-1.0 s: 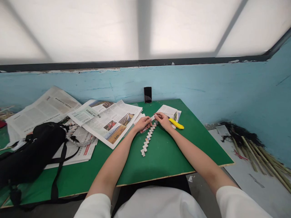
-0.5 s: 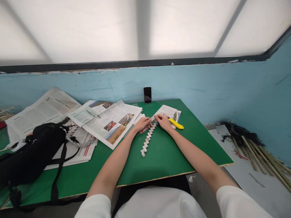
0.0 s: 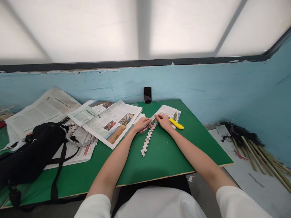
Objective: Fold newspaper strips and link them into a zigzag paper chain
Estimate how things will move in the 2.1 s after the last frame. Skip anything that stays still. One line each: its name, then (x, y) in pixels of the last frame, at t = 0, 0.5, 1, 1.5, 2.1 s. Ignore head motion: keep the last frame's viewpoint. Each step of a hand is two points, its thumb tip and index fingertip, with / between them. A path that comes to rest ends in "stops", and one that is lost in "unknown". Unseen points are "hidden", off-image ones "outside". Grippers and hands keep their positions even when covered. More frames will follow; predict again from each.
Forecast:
left hand: (153, 119)/(153, 123) (152, 120)/(153, 123) (152, 120)/(152, 124) (153, 120)/(153, 125) (148, 115)/(150, 114)
right hand: (155, 115)/(156, 120) (159, 112)/(159, 118) (151, 118)/(152, 122) (160, 111)/(159, 115) (159, 113)/(157, 112)

